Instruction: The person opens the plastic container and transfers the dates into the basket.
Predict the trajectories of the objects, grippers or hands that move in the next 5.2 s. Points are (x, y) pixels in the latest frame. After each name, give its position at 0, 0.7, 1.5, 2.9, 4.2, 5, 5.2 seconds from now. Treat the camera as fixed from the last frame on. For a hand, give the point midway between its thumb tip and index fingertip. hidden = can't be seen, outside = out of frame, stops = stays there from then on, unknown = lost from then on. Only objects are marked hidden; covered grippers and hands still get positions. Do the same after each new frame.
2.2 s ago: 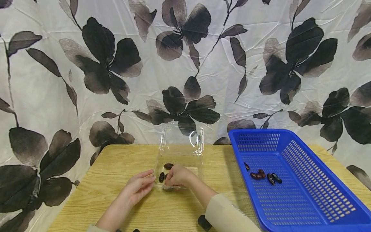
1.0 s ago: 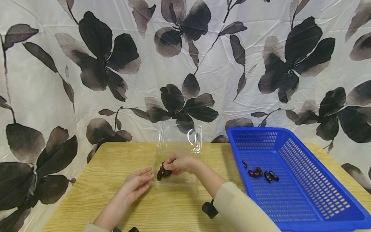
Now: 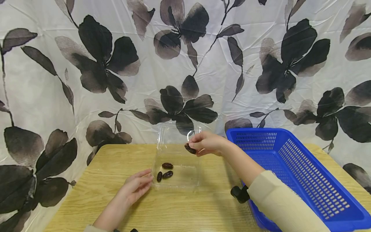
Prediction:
dark brown date: (191, 148) (214, 142) (237, 144) (250, 162) (247, 165) stops
right hand: (183, 147) (206, 140) (228, 142) (242, 160) (217, 130) (182, 154) (178, 160)

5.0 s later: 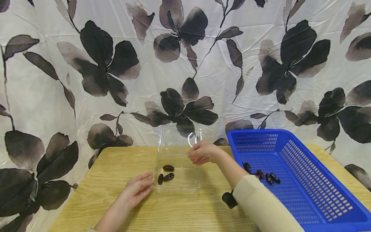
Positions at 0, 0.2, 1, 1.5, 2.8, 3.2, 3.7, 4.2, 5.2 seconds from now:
dark brown date: (169, 177) (169, 177) (169, 177) (170, 178) (176, 164) (183, 148) (209, 140) (230, 146) (252, 178)
right hand: (183, 156) (179, 162) (162, 172) (166, 177) (169, 162) (177, 146) (202, 138) (221, 144) (242, 175)

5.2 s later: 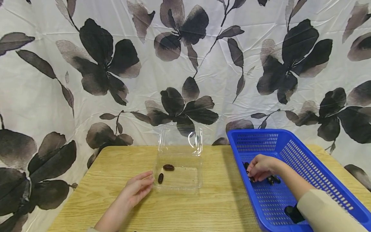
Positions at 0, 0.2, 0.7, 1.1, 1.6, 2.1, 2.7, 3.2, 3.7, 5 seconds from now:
dark brown date: (252, 179) (253, 182) (254, 185) stops
right hand: (242, 175) (243, 178) (245, 181) (245, 179) (234, 152) (216, 141) (191, 151) (173, 164) (162, 174) (154, 180)

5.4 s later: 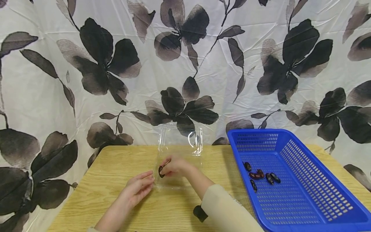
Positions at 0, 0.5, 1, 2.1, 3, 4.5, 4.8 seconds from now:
dark brown date: (161, 171) (168, 154) (198, 137) (251, 157) (260, 178) (257, 186) (257, 186)
right hand: (156, 170) (163, 152) (193, 135) (242, 153) (251, 175) (233, 145) (214, 140)

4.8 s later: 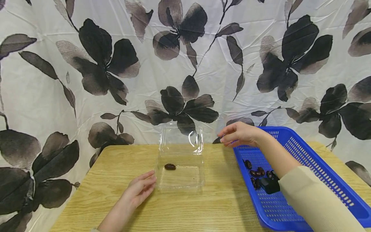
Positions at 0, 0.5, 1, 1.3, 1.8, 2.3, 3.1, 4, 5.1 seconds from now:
dark brown date: (170, 167) (170, 167) (170, 167) (168, 166) (171, 171) (171, 172) (175, 163) (181, 150) (215, 142)
right hand: (214, 139) (183, 149) (166, 163) (165, 168) (168, 172) (166, 173) (169, 161) (175, 148) (208, 140)

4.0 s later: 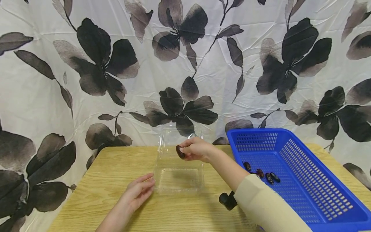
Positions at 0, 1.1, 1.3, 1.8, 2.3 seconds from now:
dark brown date: (180, 151) (215, 144) (224, 145) (238, 154) hidden
right hand: (174, 150) (208, 141) (216, 143) (230, 152) unknown

